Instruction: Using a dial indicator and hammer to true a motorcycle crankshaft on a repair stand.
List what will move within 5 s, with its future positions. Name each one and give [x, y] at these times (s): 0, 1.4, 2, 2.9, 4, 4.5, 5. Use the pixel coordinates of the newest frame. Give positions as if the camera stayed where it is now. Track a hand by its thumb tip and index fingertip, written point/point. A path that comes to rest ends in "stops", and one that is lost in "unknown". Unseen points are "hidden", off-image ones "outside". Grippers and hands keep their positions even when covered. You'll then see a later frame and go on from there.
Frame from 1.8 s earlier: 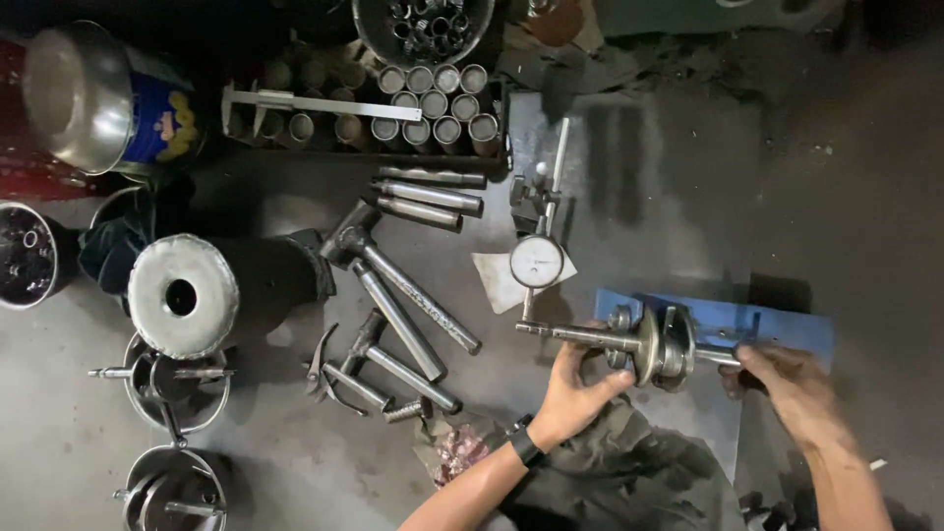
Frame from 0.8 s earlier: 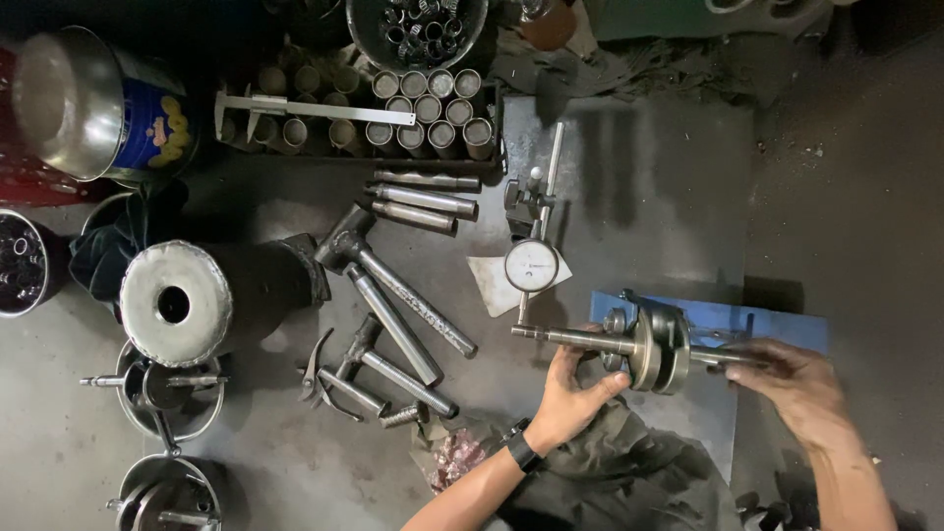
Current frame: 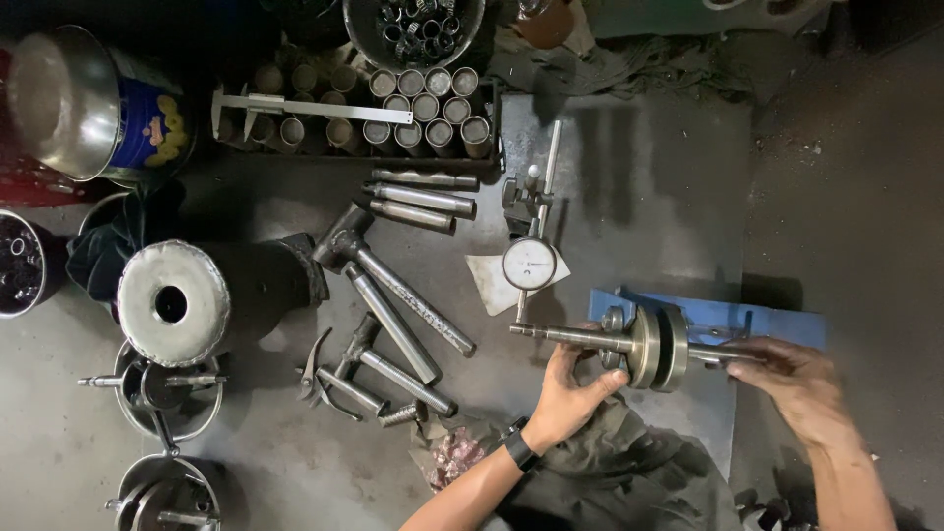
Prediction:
left hand: [622, 378]/[597, 328] [525, 223]/[511, 169] [516, 224]/[511, 169] [621, 383]/[596, 322] stops
right hand: [735, 371]/[734, 358] [771, 348]/[744, 343] [750, 369]/[743, 362] [742, 360]/[740, 352] [733, 366]/[732, 347] [753, 345]/[754, 341] [728, 371]/[727, 344]

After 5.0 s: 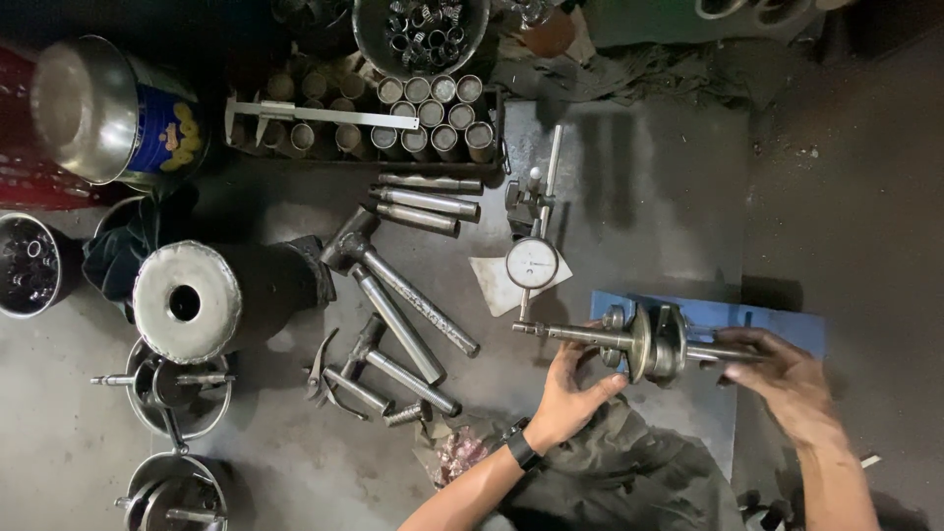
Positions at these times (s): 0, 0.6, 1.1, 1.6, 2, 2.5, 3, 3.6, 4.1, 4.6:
steel motorcycle crankshaft with connecting rod: [656, 344] [657, 343] [657, 345] [655, 345] [648, 340] [861, 473] outside outside [754, 407] [660, 358]
left hand: [621, 381]/[600, 324] [621, 382]/[597, 327] [621, 382]/[599, 328] [622, 381]/[597, 326] [589, 347]/[587, 326] outside [792, 375]/[789, 333] [834, 426]/[834, 387] [658, 394]/[663, 369] [587, 356]/[591, 340]
right hand: [729, 371]/[727, 344] [734, 357]/[736, 356] [733, 365]/[729, 351] [730, 371]/[731, 346] [724, 363]/[728, 341] [916, 463]/[857, 386] outside outside [836, 468]/[845, 416] [723, 386]/[720, 356]

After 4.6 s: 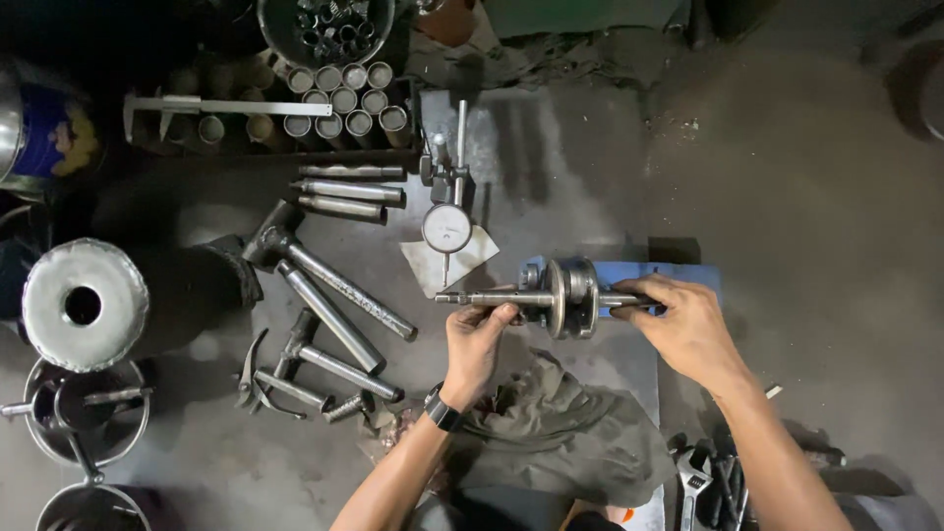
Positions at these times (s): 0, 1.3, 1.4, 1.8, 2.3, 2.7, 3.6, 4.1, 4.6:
steel motorcycle crankshaft with connecting rod: [571, 298] [576, 300] [576, 301] [575, 303] [570, 298] [617, 337] outside [865, 496] [608, 313]
left hand: [508, 308]/[512, 294] [544, 327]/[520, 284] [544, 326]/[521, 284] [545, 329]/[520, 287] [516, 310]/[514, 299] [560, 281]/[592, 287] [760, 379]/[753, 352] [746, 392]/[738, 372] [536, 314]/[536, 296]
right hand: [622, 312]/[619, 287] [648, 307]/[646, 301] [655, 296]/[652, 311] [647, 314]/[645, 304] [641, 318]/[646, 302] [688, 348]/[635, 285] outside [826, 504]/[898, 483] [677, 343]/[679, 313]

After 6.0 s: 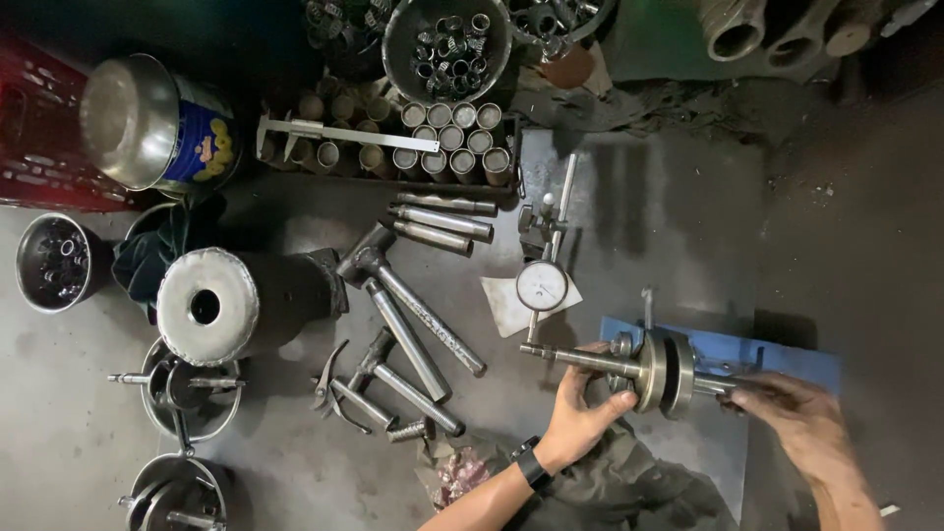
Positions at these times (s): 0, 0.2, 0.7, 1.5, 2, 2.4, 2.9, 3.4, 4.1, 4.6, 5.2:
steel motorcycle crankshaft with connecting rod: [665, 373] [666, 374] [664, 376] [664, 376] [665, 376] [665, 375] [665, 376] [686, 405] outside outside outside
left hand: [629, 401]/[606, 348] [631, 400]/[606, 347] [630, 399]/[606, 348] [630, 401]/[607, 350] [630, 401]/[607, 351] [630, 401]/[607, 350] [627, 399]/[606, 352] [609, 378]/[618, 371] outside outside outside/[896, 527]
right hand: [742, 402]/[739, 391] [741, 406]/[743, 386] [740, 401]/[735, 394] [742, 399]/[738, 390] [732, 410]/[736, 383] [754, 390]/[742, 364] [742, 391]/[736, 393] [783, 443]/[775, 420] outside/[941, 524] outside outside

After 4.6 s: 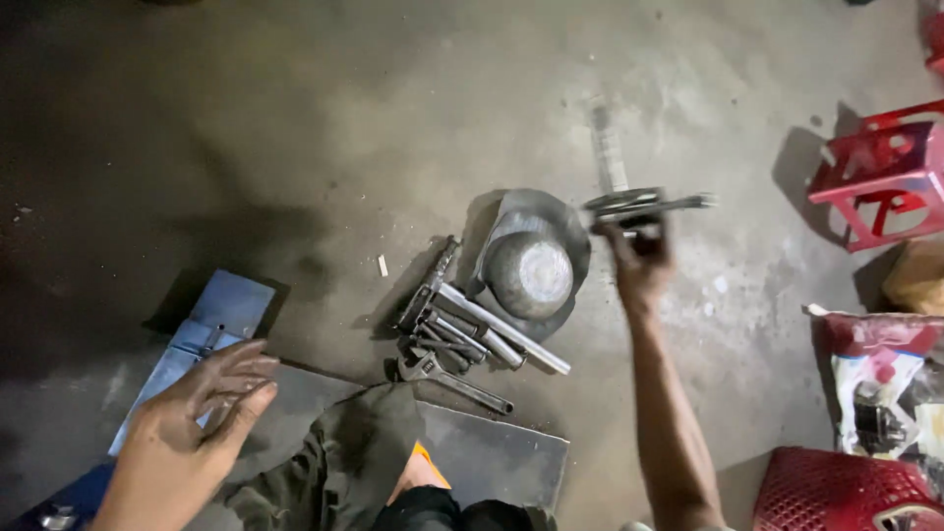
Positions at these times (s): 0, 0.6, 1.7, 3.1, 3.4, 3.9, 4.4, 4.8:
steel motorcycle crankshaft with connecting rod: [628, 211] [471, 274] outside [135, 492] [162, 470] [146, 485] [138, 492] [155, 478]
left hand: [270, 388]/[251, 347] [191, 457]/[199, 431] outside outside outside outside outside outside
right hand: [603, 230]/[643, 195] [466, 304]/[473, 255] [85, 520]/[58, 506] [206, 414]/[186, 393] [218, 356]/[253, 346] [223, 396]/[213, 380] [209, 408]/[198, 396] [219, 371]/[239, 365]

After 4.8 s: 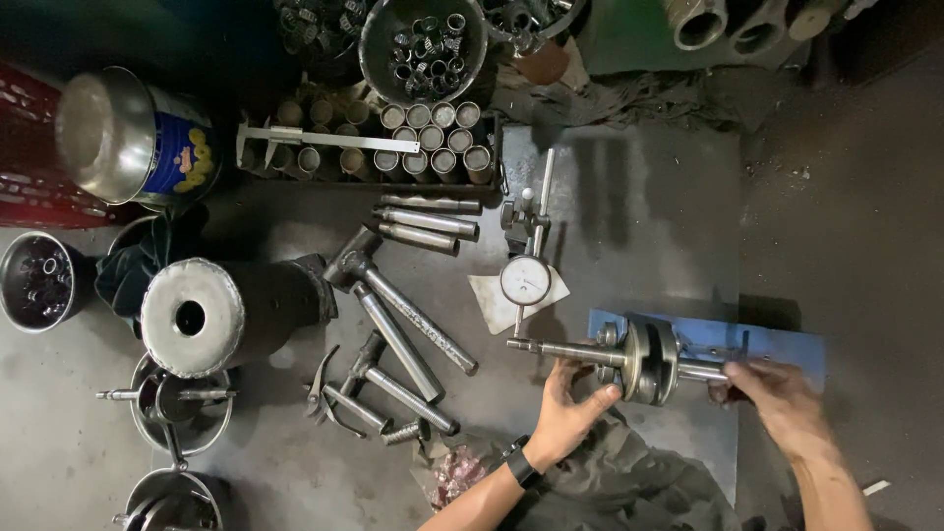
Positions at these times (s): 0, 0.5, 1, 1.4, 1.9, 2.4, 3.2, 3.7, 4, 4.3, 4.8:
steel motorcycle crankshaft with connecting rod: [649, 361] [645, 361] [644, 359] [680, 471] [717, 497] [695, 417] [643, 363] stops
left hand: [615, 390]/[595, 344] [590, 375]/[583, 354] [577, 359]/[581, 342] [595, 417]/[628, 402] [672, 331]/[711, 356] [611, 408]/[610, 371] [583, 360]/[587, 352] [614, 386]/[596, 341] stops
right hand: [738, 370]/[736, 377] [731, 351]/[719, 348] [690, 319]/[701, 331] [766, 502]/[748, 469] outside [756, 449]/[771, 420] [667, 389]/[677, 363] [775, 368]/[764, 381] [760, 370]/[753, 379] [763, 386]/[756, 371] [760, 381]/[755, 374]

